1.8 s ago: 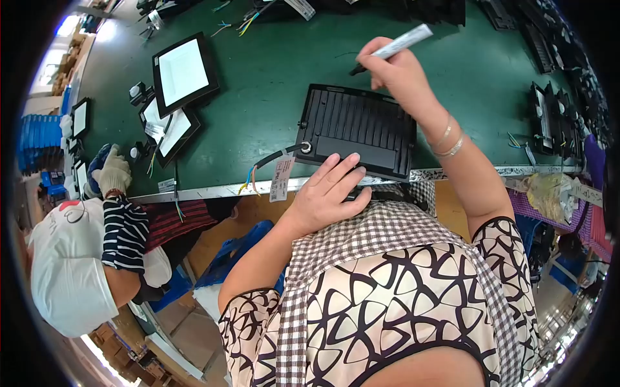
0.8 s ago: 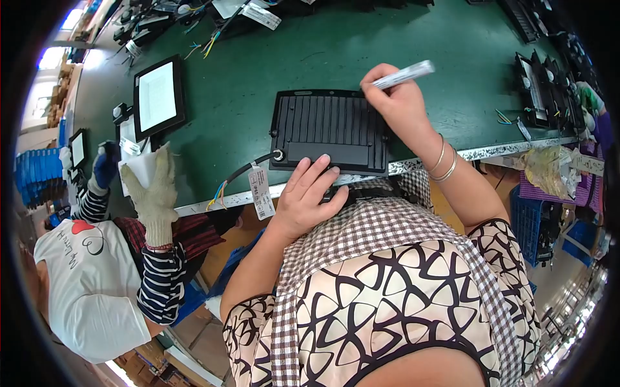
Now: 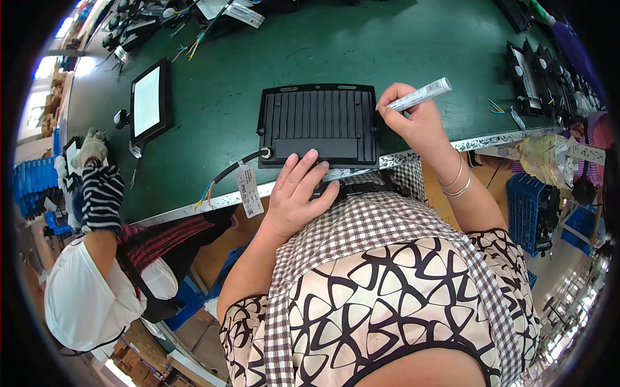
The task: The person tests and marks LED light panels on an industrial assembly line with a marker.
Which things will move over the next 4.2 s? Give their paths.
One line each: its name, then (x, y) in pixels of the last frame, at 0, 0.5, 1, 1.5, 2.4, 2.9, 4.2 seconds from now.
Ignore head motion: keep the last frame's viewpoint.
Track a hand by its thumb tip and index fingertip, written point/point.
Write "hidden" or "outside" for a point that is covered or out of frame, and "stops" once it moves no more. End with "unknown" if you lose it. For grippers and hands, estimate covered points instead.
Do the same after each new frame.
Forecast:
white-barrelled black marker: (415, 98) (429, 83) (436, 100) (448, 108) (424, 151) (426, 154) (373, 89)
black LED floodlight with sensor: (319, 126) (319, 126) (319, 127) (305, 115) (105, 124) stops
black LED floodlight with sensor: (213, 7) (213, 7) (213, 7) (213, 7) (213, 7) (211, 5) (283, 132)
right hand: (381, 111)/(384, 112) (395, 87)/(396, 88) (406, 97)/(406, 98) (418, 100)/(419, 102) (406, 134)/(407, 129) (408, 136)/(411, 132) (343, 101)/(344, 103)

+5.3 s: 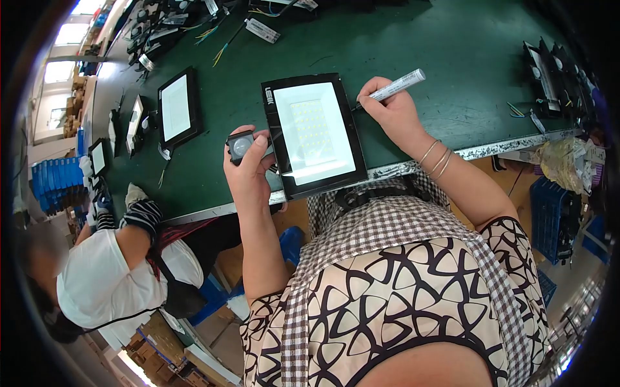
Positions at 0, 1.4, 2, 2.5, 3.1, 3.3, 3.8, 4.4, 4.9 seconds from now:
white-barrelled black marker: (390, 90) (381, 74) (387, 71) (379, 84) (367, 95) (363, 95) (389, 71) (343, 103) (328, 112)
black LED floodlight with sensor: (314, 135) (311, 133) (310, 134) (272, 157) (271, 153) (270, 154) (304, 162) (315, 171) (311, 176)
left hand: (261, 138)/(250, 127) (260, 138)/(250, 128) (260, 139)/(250, 129) (232, 118)/(238, 115) (234, 109)/(241, 105) (233, 108)/(240, 105) (265, 119)/(271, 117) (280, 127)/(284, 120) (280, 130)/(285, 124)
right hand: (362, 100)/(364, 103) (354, 85)/(357, 88) (358, 78)/(359, 81) (350, 95)/(353, 98) (339, 113)/(342, 114) (339, 115)/(340, 115) (360, 79)/(361, 81) (311, 119)/(313, 117) (300, 126)/(305, 122)

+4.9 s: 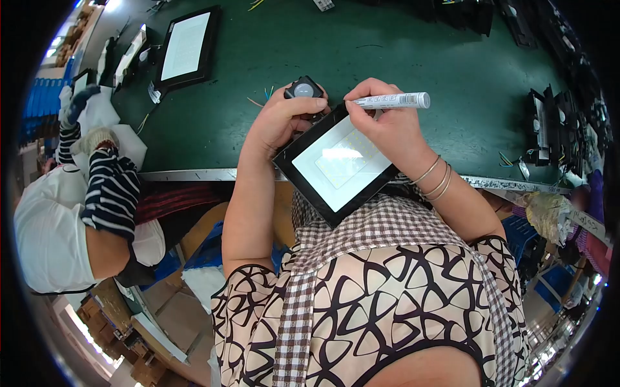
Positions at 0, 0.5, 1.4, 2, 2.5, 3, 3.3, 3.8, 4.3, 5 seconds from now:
white-barrelled black marker: (386, 102) (411, 80) (423, 105) (406, 97) (396, 79) (410, 90) (411, 112) (422, 95) (434, 135) (370, 170)
black LED floodlight with sensor: (339, 162) (348, 155) (303, 137) (303, 135) (304, 135) (301, 138) (301, 137) (302, 138) (381, 131) (378, 124)
left hand: (320, 102)/(323, 96) (321, 100)/(324, 96) (306, 63)/(302, 72) (308, 59)/(301, 71) (311, 58)/(304, 71) (303, 62)/(297, 74) (306, 61)/(299, 75) (306, 64)/(300, 71) (340, 86)/(338, 89) (326, 78)/(336, 91)
right hand: (351, 105)/(356, 103) (377, 82)/(380, 85) (391, 109)/(392, 112) (374, 108)/(376, 109) (367, 87)/(368, 89) (378, 96)/(378, 99) (381, 120)/(382, 123) (390, 91)/(389, 92) (399, 137)/(402, 128) (335, 173)/(338, 166)

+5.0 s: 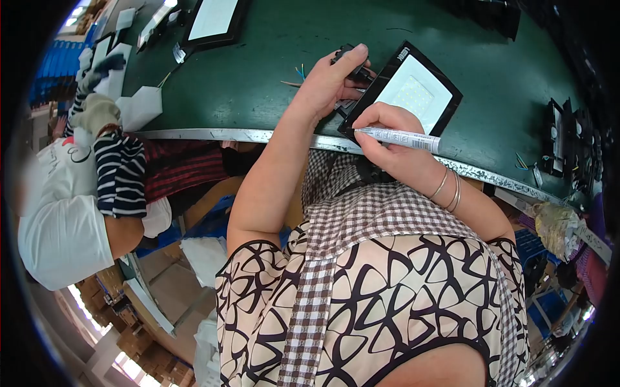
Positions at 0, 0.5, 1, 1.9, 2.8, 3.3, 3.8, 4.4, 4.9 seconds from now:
white-barrelled black marker: (395, 137) (393, 131) (438, 104) (440, 70) (469, 128) (448, 133) (433, 154) (459, 135) (456, 116)
black LED floodlight with sensor: (405, 100) (404, 101) (401, 110) (405, 108) (378, 63) (375, 65) stops
left hand: (358, 47)/(367, 64) (360, 48)/(365, 64) (361, 47)/(369, 64) (363, 48)/(367, 62) (350, 121)/(323, 102) (350, 131)/(325, 112) (350, 131)/(317, 109) stops
right hand: (359, 136)/(363, 130) (359, 127)/(365, 121) (406, 94)/(408, 93) (409, 60)/(411, 61) (451, 117)/(452, 116) (425, 128)/(426, 126) (409, 151)/(411, 147) (437, 125)/(438, 124) (433, 109)/(433, 109)

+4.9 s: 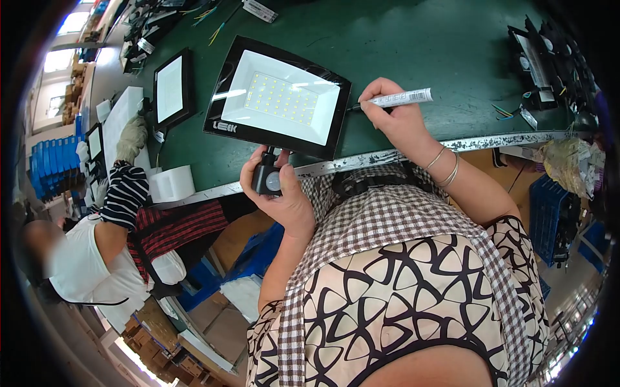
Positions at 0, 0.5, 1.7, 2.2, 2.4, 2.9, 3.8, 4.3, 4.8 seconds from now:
white-barrelled black marker: (391, 101) (388, 100) (375, 113) (367, 116) (362, 108) (353, 81) (388, 61) (345, 66) (341, 59)
black LED floodlight with sensor: (279, 98) (279, 98) (274, 105) (272, 105) (271, 105) (272, 105) (260, 93) stops
left hand: (285, 165)/(252, 161) (284, 165)/(253, 160) (217, 97)/(216, 95) (215, 97)/(214, 96) (214, 97)/(215, 96) (215, 98)/(216, 97) (203, 85)/(208, 80) stops
right hand: (363, 105)/(365, 105) (360, 107)/(362, 106) (348, 127)/(350, 126) (341, 133)/(345, 131) (335, 124)/(338, 122) (327, 95)/(330, 96) (361, 64)/(362, 67) (318, 77)/(322, 77) (315, 70)/(319, 72)

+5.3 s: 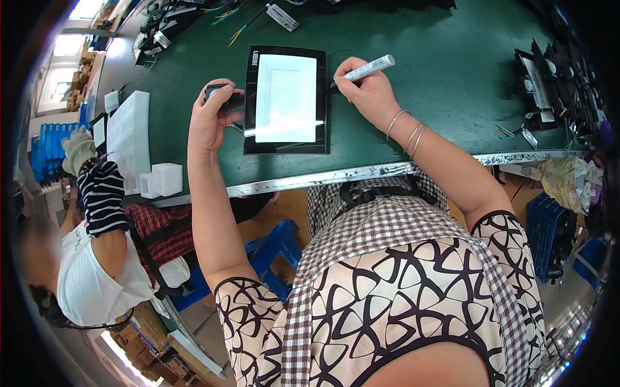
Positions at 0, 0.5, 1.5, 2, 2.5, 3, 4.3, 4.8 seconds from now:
white-barrelled black marker: (363, 72) (363, 64) (418, 89) (359, 97) (353, 90) (345, 92) (330, 86) (311, 114)
black LED floodlight with sensor: (286, 100) (286, 100) (342, 151) (341, 153) (341, 151) (340, 151) (339, 153) (341, 157)
left hand: (227, 87)/(232, 82) (226, 87)/(231, 83) (330, 211)/(340, 209) (334, 215)/(344, 209) (340, 211)/(346, 207) (344, 212)/(342, 206) stops
right hand: (337, 81)/(340, 82) (339, 72)/(341, 74) (388, 92)/(387, 93) (334, 117)/(338, 117) (325, 110)/(329, 111) (321, 111)/(326, 111) (307, 108)/(312, 108) (292, 139)/(296, 135)

